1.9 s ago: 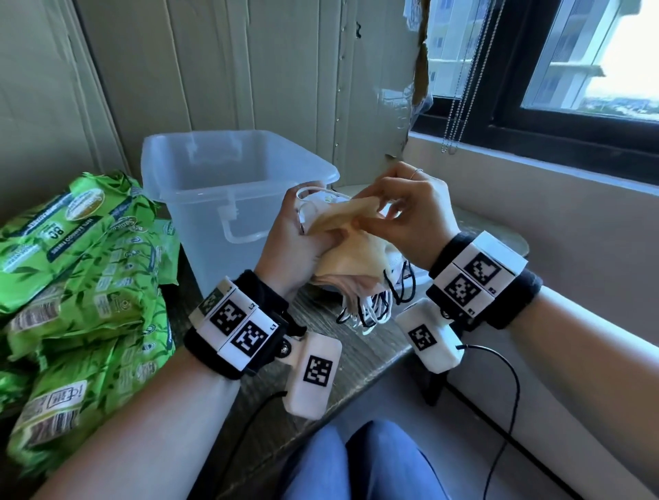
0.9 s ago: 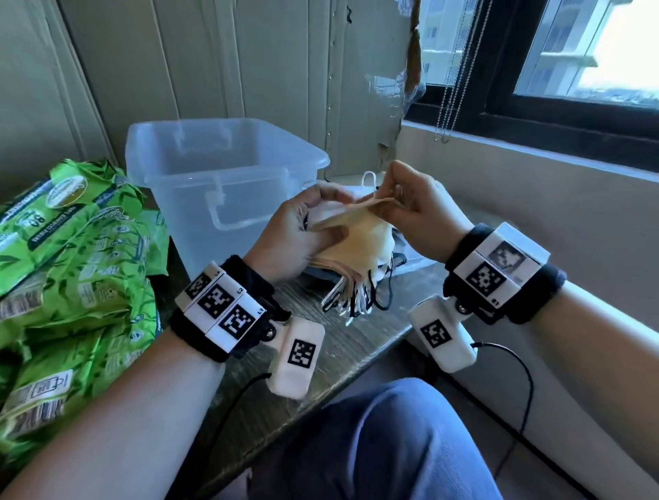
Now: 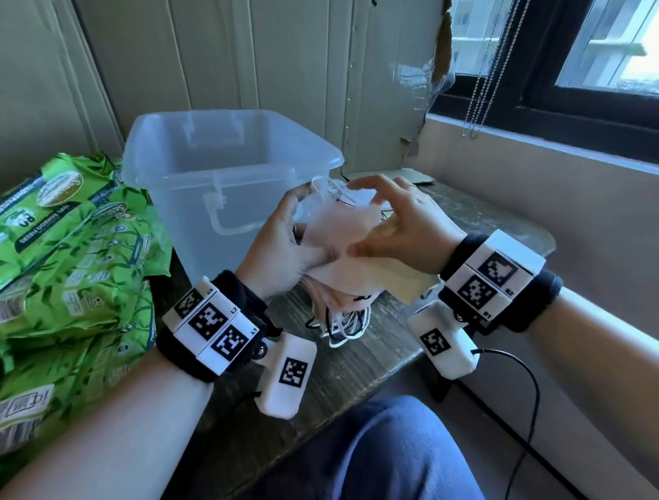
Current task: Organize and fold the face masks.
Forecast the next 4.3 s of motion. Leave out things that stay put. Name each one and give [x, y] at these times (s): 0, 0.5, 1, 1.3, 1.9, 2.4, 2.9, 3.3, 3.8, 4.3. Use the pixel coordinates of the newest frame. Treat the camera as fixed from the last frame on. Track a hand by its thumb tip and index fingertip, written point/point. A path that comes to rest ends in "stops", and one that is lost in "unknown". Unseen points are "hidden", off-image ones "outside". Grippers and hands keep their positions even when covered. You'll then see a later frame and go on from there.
stack of cloth face masks: [338, 253] [341, 247] [350, 249] [355, 258] [334, 265] [357, 290] [363, 297] [360, 275] [358, 276] [355, 256]
pale yellow face mask: [396, 274] [392, 253] [407, 229] [418, 181] [368, 263] [376, 254] [376, 263] [368, 258] [379, 245] [391, 226]
left hand: [338, 252]/[324, 184] [348, 244]/[319, 195] [344, 251]/[334, 217] [336, 251]/[343, 243] [346, 254]/[350, 236] [368, 261]/[357, 255] [376, 271]/[374, 248] [365, 262]/[345, 202] [356, 249]/[351, 239] [363, 236]/[361, 227]
right hand: [344, 251]/[344, 189] [359, 222]/[379, 216] [429, 179]/[421, 148] [419, 130]/[425, 117] [368, 240]/[370, 211] [377, 231]/[394, 216] [353, 240]/[358, 213] [357, 242]/[351, 216] [375, 223]/[395, 220] [385, 214]/[392, 206]

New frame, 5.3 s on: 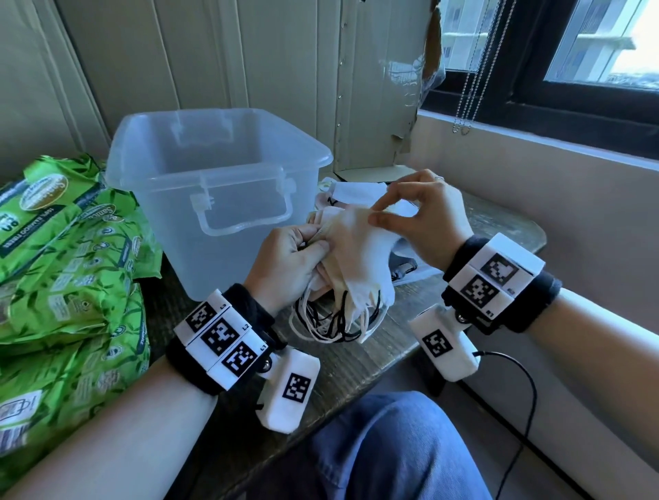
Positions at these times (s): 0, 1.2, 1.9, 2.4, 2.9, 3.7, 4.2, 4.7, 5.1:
stack of cloth face masks: [352, 263] [355, 271] [357, 275] [356, 280] [346, 272] [337, 253] [340, 265] [349, 255] [346, 255]
peach pink face mask: hidden hidden hidden [356, 225] [416, 205] [358, 248] [345, 263] [357, 250] [351, 252]
left hand: [326, 244]/[339, 254] [321, 226]/[318, 266] [351, 251]/[350, 247] [343, 246]/[345, 247] [332, 240]/[336, 219] [329, 217]/[339, 225] [333, 241]/[343, 223] [341, 241]/[339, 225] [339, 246]/[336, 204]
right hand: [365, 216]/[369, 206] [359, 227]/[348, 216] [364, 209]/[371, 230] [363, 231]/[378, 226] [441, 172]/[426, 164] [355, 221]/[373, 235] [352, 247]/[359, 224] [369, 234]/[374, 193] [359, 232]/[369, 202]

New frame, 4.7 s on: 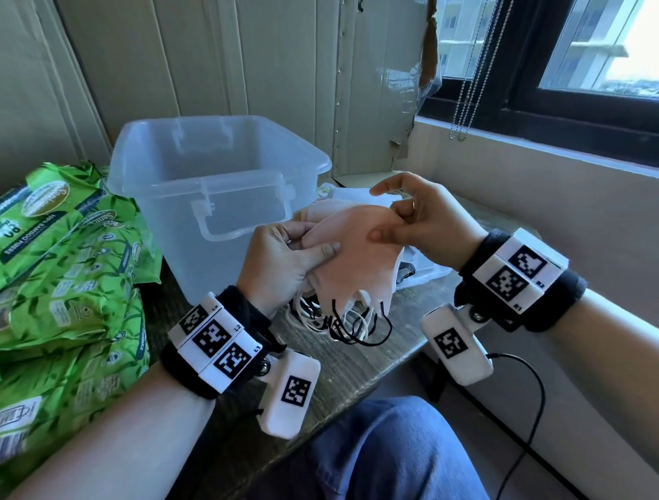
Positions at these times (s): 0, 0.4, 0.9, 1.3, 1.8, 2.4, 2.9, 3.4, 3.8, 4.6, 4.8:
stack of cloth face masks: [348, 260] [345, 260] [354, 266] [353, 270] [355, 268] [341, 272] [330, 265] [347, 241] [343, 244] [353, 276] [340, 260]
peach pink face mask: [355, 256] [350, 257] [357, 264] [353, 265] [360, 265] [346, 262] [401, 223] [349, 239] [346, 239] [353, 276] [340, 260]
left hand: [339, 247]/[338, 231] [338, 252]/[334, 210] [331, 258]/[339, 214] [336, 263]/[347, 215] [337, 242]/[331, 208] [323, 253]/[329, 209] [320, 247]/[328, 232] [305, 202]/[337, 199] [330, 229]/[330, 195] [349, 263]/[368, 253] [329, 246]/[340, 233]
right hand: [368, 239]/[372, 199] [358, 238]/[367, 208] [340, 243]/[345, 235] [339, 254]/[337, 217] [361, 246]/[370, 225] [351, 290]/[351, 233] [413, 205]/[417, 212] [369, 237]/[364, 220] [362, 236]/[369, 223] [357, 267]/[360, 245] [376, 289]/[375, 263]

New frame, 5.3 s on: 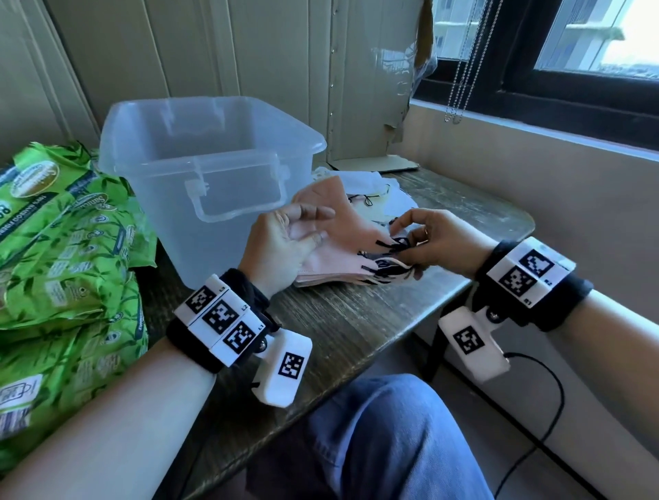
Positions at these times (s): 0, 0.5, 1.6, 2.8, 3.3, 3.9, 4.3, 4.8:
stack of cloth face masks: [338, 239] [326, 253] [321, 248] [332, 259] [331, 262] [327, 261] [325, 238] [343, 227]
peach pink face mask: [338, 237] [326, 250] hidden hidden hidden hidden hidden hidden
tan yellow face mask: [373, 208] [353, 221] [328, 191] [337, 215] [339, 223] [349, 231] [379, 224] [408, 197]
left hand: [327, 233]/[334, 214] [316, 241]/[329, 224] [320, 189]/[344, 205] [321, 222]/[300, 160] [319, 223]/[306, 181] [326, 230]/[334, 209] [331, 220]/[334, 204] [327, 228]/[338, 198]
right hand: [392, 260]/[390, 239] [348, 252]/[344, 219] [329, 233]/[348, 230] [339, 216]/[330, 168] [334, 217]/[332, 187] [345, 207]/[336, 191] [410, 194]/[376, 196] [405, 189]/[411, 187]

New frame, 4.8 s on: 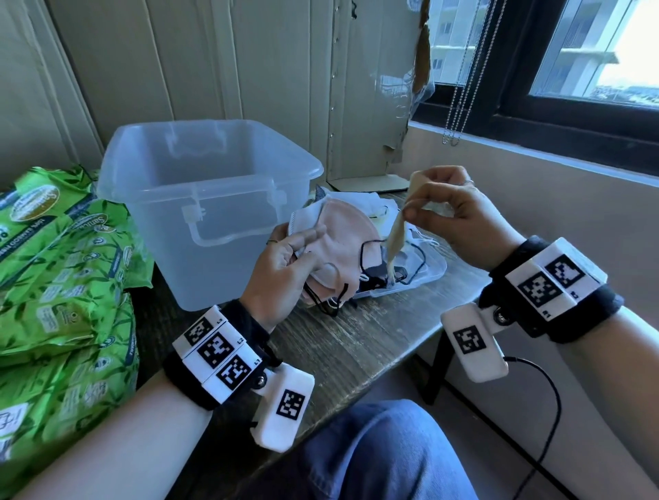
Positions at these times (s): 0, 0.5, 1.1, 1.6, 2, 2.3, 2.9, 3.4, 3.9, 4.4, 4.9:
stack of cloth face masks: [338, 253] [318, 279] [317, 274] [315, 280] [327, 263] [333, 275] [347, 290] [344, 281] [346, 284] [345, 278] [344, 289]
tan yellow face mask: [402, 225] [360, 259] [359, 260] [352, 251] [422, 183] hidden hidden hidden hidden hidden hidden
left hand: [322, 253]/[333, 223] [339, 245]/[344, 242] [329, 253]/[323, 236] [324, 253]/[319, 222] [320, 252]/[317, 218] [324, 243]/[340, 249] [345, 269]/[344, 270] [337, 267]/[337, 252] [328, 262]/[322, 228] [326, 264]/[335, 240] [337, 258]/[338, 256]
right hand: [400, 215]/[405, 214] [364, 227]/[376, 230] [365, 222]/[366, 228] [354, 267]/[363, 239] [434, 194]/[454, 198] [353, 271]/[340, 239] [348, 250]/[355, 231] [355, 233]/[361, 229] [345, 260]/[333, 214] [338, 248]/[344, 236] [344, 229]/[344, 245]

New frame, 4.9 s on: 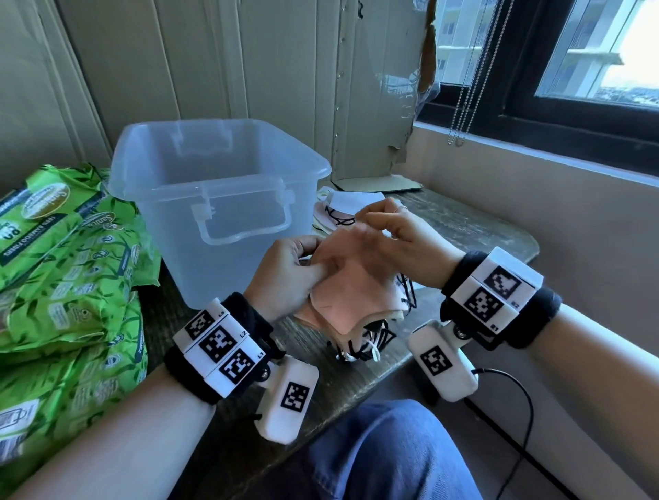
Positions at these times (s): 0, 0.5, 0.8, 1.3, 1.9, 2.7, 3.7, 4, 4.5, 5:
stack of cloth face masks: [352, 289] [353, 290] [352, 287] [331, 269] [353, 298] [345, 299] [362, 300] [356, 291] [357, 285] [356, 294]
black face mask: hidden [376, 232] [396, 217] [428, 214] [356, 286] [346, 253] [376, 289] [375, 289] [372, 277] [369, 285]
left hand: [345, 257]/[347, 255] [342, 261]/[345, 263] [339, 259]/[344, 257] [312, 250]/[329, 246] [376, 277]/[367, 245] [346, 231]/[360, 242] [369, 283]/[380, 265] [371, 281]/[363, 219] [355, 275]/[355, 224] [356, 274]/[372, 252]
right hand: [352, 229]/[353, 245] [383, 226]/[392, 223] [410, 190]/[414, 187] [440, 165]/[457, 146] [376, 245]/[348, 239] [358, 281]/[356, 280] [368, 254]/[367, 214] [364, 253]/[365, 216] [350, 246]/[353, 218] [361, 264]/[377, 249]

